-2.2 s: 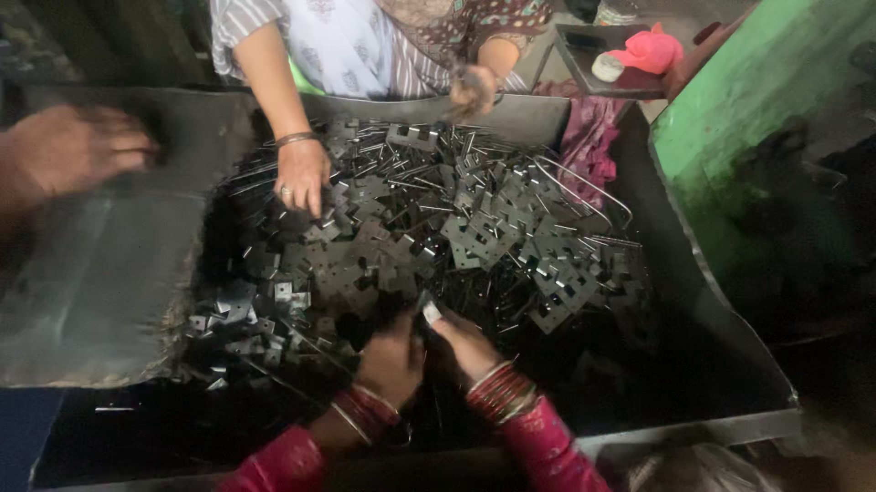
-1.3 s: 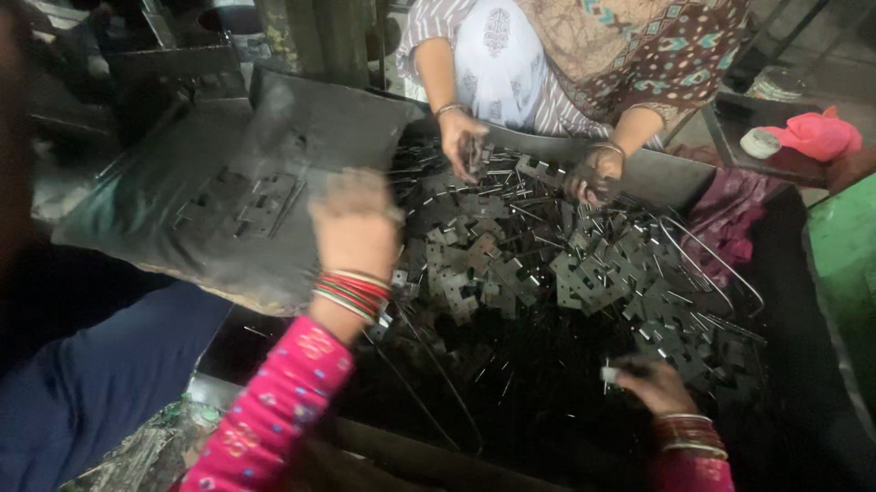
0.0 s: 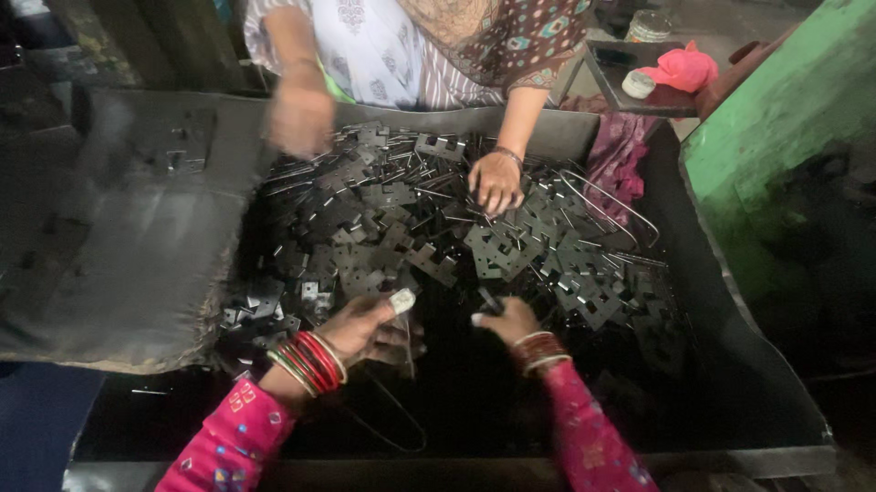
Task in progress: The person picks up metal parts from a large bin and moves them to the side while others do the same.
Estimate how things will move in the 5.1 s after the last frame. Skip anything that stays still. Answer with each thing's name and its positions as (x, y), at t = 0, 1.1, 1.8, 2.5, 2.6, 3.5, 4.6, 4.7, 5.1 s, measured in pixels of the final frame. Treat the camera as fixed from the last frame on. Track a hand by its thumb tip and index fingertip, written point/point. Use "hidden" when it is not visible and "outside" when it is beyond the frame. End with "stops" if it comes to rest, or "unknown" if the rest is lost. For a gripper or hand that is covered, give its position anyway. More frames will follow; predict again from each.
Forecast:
notched metal hinge plate: (390, 328) (109, 200) hidden hidden hidden hidden hidden hidden hidden
notched metal hinge plate: hidden hidden (385, 316) (363, 298) (371, 308) (417, 299) hidden hidden hidden
notched metal hinge plate: hidden (598, 311) (644, 299) (439, 289) (442, 287) (465, 306) hidden hidden hidden
notched metal hinge plate: hidden hidden hidden hidden hidden hidden (602, 311) (625, 306) (479, 262)
left hand: (406, 303)/(418, 303) (158, 239)/(148, 212) (411, 361)/(419, 341) (369, 276)/(366, 264) (371, 283)/(357, 266) (413, 321)/(408, 295) (417, 364)/(401, 335) (420, 362)/(405, 339) (434, 383)/(423, 350)
right hand: (475, 319)/(487, 309) (573, 324)/(586, 304) (719, 296)/(652, 279) (414, 309)/(440, 298) (432, 302)/(441, 292) (463, 319)/(456, 314) (645, 293)/(615, 284) (661, 284)/(631, 273) (461, 279)/(470, 266)

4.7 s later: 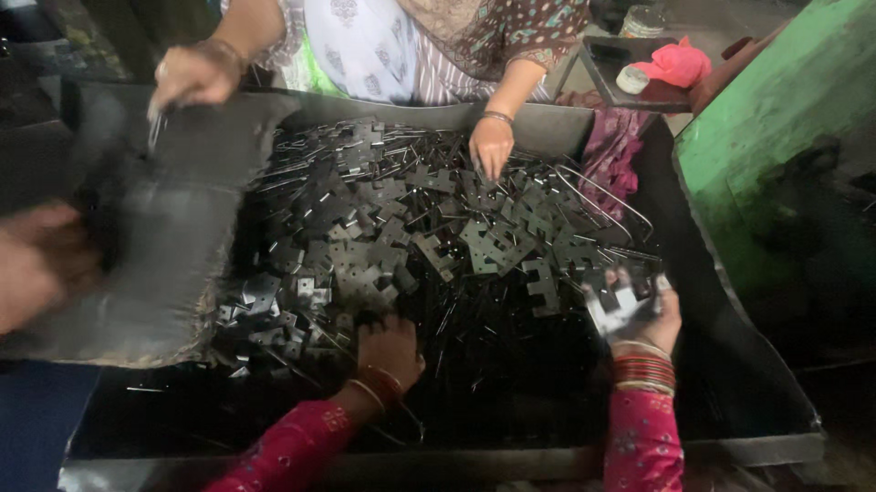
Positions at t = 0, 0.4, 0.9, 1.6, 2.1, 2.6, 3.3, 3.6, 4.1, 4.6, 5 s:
notched metal hinge plate: (375, 323) (389, 328) (457, 358) (350, 270) (389, 287) (290, 275) (106, 252) (106, 252) (106, 252) (106, 252) hidden
notched metal hinge plate: (623, 301) (477, 257) (461, 265) (520, 270) (418, 289) hidden hidden hidden hidden hidden hidden
notched metal hinge plate: hidden hidden hidden hidden hidden hidden (365, 291) (373, 293) (377, 299) (377, 308) (435, 333)
notched metal hinge plate: hidden hidden hidden hidden hidden (552, 274) (625, 257) (559, 300) (447, 336) (530, 311) (451, 330)
left hand: (419, 357)/(403, 333) (433, 378)/(422, 345) (459, 383)/(454, 342) (340, 251)/(336, 249) (392, 296)/(384, 277) (116, 217)/(105, 206) (368, 322)/(368, 319) (354, 319)/(350, 318) (365, 285)/(374, 267) (368, 288)/(367, 253) (443, 356)/(437, 320)
right hand: (658, 279)/(628, 268) (459, 274)/(467, 261) (458, 294)/(451, 270) (522, 253)/(518, 247) (435, 276)/(424, 281) (532, 287)/(553, 283) (636, 274)/(658, 252) (556, 295)/(543, 282) (433, 354)/(453, 342) (534, 285)/(523, 283) (456, 317)/(443, 314)

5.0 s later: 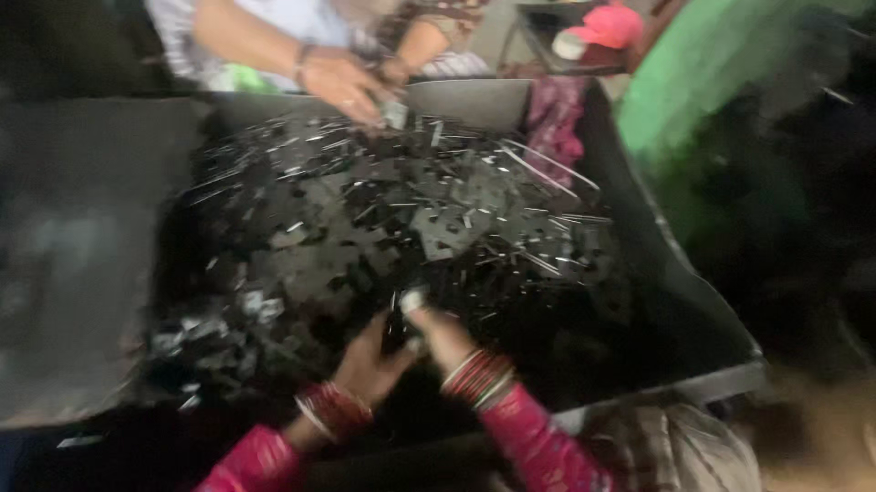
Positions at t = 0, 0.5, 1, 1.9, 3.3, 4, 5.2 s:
notched metal hinge plate: (397, 328) (267, 268) outside hidden hidden hidden hidden
metal hinge: hidden hidden hidden (350, 300) (91, 248) (13, 289) hidden
notched metal hinge plate: hidden hidden hidden hidden hidden (322, 306) (375, 298)
notched metal hinge plate: hidden hidden hidden hidden hidden (588, 319) (483, 336)
left hand: (407, 350)/(397, 314) (276, 296)/(264, 254) (88, 256)/(14, 229) (370, 366)/(375, 349) (112, 271)/(112, 275) (350, 347)/(350, 346) (377, 327)/(369, 288)
right hand: (416, 309)/(404, 308) (556, 346)/(568, 326) (530, 315)/(527, 299) (468, 378)/(444, 359) (502, 407)/(494, 362) (616, 278)/(586, 274) (480, 324)/(460, 318)

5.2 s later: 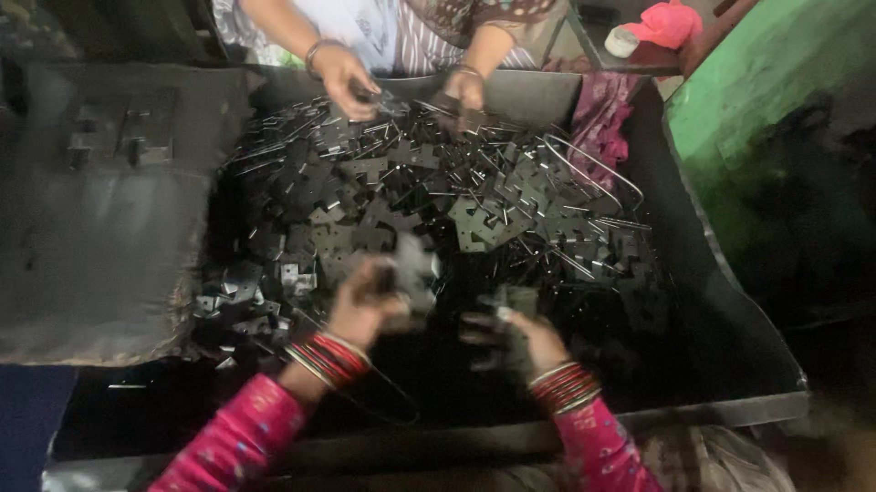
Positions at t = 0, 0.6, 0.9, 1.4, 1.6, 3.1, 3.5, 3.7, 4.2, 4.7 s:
notched metal hinge plate: (408, 276) (399, 269) (113, 185) (68, 231) (68, 231) hidden hidden hidden hidden hidden
notched metal hinge plate: hidden hidden hidden (351, 281) (349, 286) (384, 255) (421, 314) (232, 201) (75, 184) hidden
notched metal hinge plate: hidden hidden hidden (530, 318) (602, 304) (557, 316) (449, 316) hidden hidden hidden
left hand: (407, 305)/(401, 265) (379, 298)/(383, 261) (152, 220)/(135, 234) (372, 321)/(367, 320) (369, 326)/(364, 330) (370, 271)/(369, 247) (407, 339)/(407, 327) (248, 230)/(244, 209) (127, 197)/(83, 162) (383, 336)/(379, 325)
right hand: (509, 313)/(487, 305) (515, 389)/(517, 362) (517, 383)/(520, 355) (551, 321)/(543, 309) (626, 304)/(614, 290) (556, 289)/(538, 287) (457, 326)/(444, 311) (533, 328)/(551, 317) (567, 352)/(582, 339) (634, 301)/(627, 269)

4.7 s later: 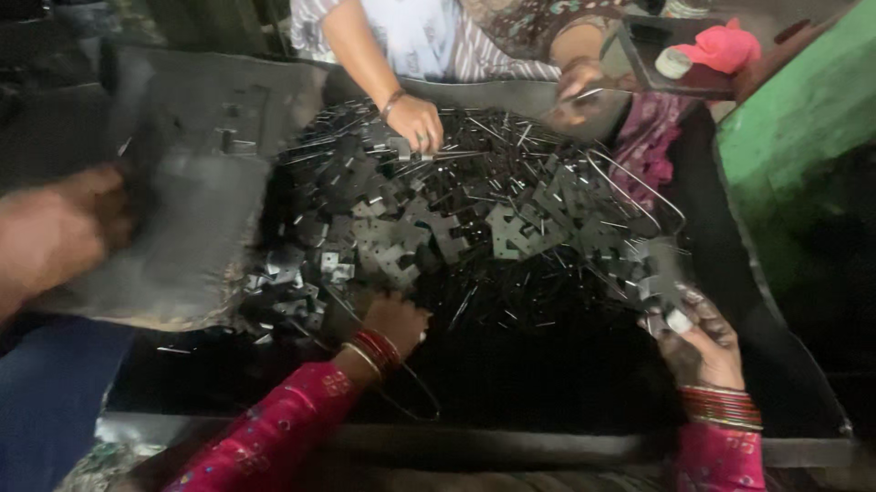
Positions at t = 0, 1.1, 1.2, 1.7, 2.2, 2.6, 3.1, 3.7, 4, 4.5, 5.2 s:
notched metal hinge plate: (397, 290) (449, 283) (477, 324) (228, 170) (113, 206) hidden hidden hidden hidden hidden hidden
notched metal hinge plate: (662, 280) (544, 337) (496, 332) hidden hidden hidden hidden hidden hidden hidden hidden
notched metal hinge plate: hidden hidden hidden hidden hidden (390, 269) (424, 272) (426, 263) (427, 240) (435, 268) (162, 187)
notched metal hinge plate: hidden hidden hidden hidden hidden (573, 339) (695, 296) (473, 330) (576, 312) hidden hidden
left hand: (417, 330)/(414, 320) (446, 286)/(441, 261) (479, 345)/(470, 314) (249, 191)/(246, 172) (325, 230)/(316, 212) (393, 307)/(394, 301) (412, 254)/(418, 238) (401, 265)/(412, 243) (402, 261)/(417, 235) (423, 286)/(425, 257) (365, 243)/(368, 228)
right hand: (676, 325)/(671, 292) (546, 326)/(530, 318) (503, 317)/(488, 321) (591, 392)/(591, 354) (598, 398)/(589, 372) (577, 348)/(580, 336) (699, 321)/(686, 301) (460, 348)/(468, 328) (607, 282)/(577, 285) (493, 336)/(491, 316) (565, 318)/(563, 300)

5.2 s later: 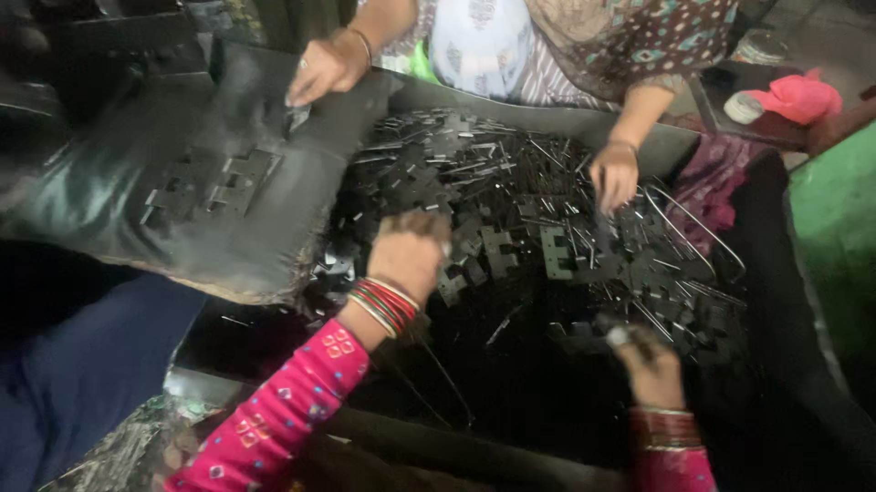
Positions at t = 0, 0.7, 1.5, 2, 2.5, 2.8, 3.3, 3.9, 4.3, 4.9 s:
notched metal hinge plate: hidden (444, 256) (459, 251) (508, 317) (243, 166) (246, 193) stops
notched metal hinge plate: (602, 335) (569, 331) (646, 348) hidden hidden hidden hidden hidden hidden hidden
notched metal hinge plate: hidden hidden hidden hidden hidden hidden (427, 283) (464, 284) (466, 279) (516, 348)
notched metal hinge plate: hidden hidden hidden hidden hidden hidden (620, 337) (643, 345) (572, 332) (541, 345)
left hand: (424, 254)/(428, 239) (458, 290)/(464, 280) (455, 234)/(464, 233) (492, 339)/(499, 326) (235, 172)/(237, 162) (181, 180)/(161, 140) (438, 314)/(435, 316) (449, 264)/(448, 245) (464, 261)/(472, 265) (523, 361)/(516, 336)
right hand: (611, 351)/(609, 332) (557, 346)/(575, 335) (662, 328)/(654, 318) (546, 355)/(554, 342) (674, 427)/(685, 418) (661, 422)/(670, 409) (640, 348)/(641, 335) (660, 335)/(622, 330) (562, 342)/(565, 329) (551, 329)/(535, 327)

